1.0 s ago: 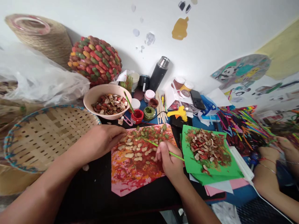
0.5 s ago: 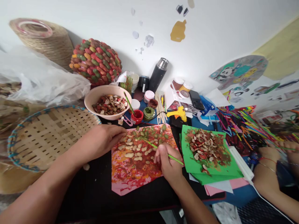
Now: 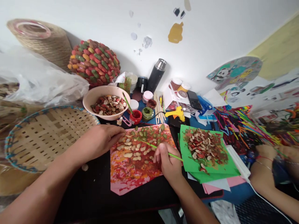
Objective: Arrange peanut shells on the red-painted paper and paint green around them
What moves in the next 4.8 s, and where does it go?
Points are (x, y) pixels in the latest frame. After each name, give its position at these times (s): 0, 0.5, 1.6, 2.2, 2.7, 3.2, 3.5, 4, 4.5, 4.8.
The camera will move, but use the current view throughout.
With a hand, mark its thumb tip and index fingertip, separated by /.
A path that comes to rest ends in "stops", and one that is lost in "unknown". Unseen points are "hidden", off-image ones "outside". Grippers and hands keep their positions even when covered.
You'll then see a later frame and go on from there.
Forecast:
right hand: (161, 144)/(157, 160) (159, 146)/(154, 162) (166, 144)/(160, 159) (159, 142)/(154, 156) (160, 143)/(155, 158) (163, 144)/(157, 158) (162, 145)/(157, 160) (158, 147)/(154, 162) (154, 146)/(150, 160) (160, 147)/(156, 162)

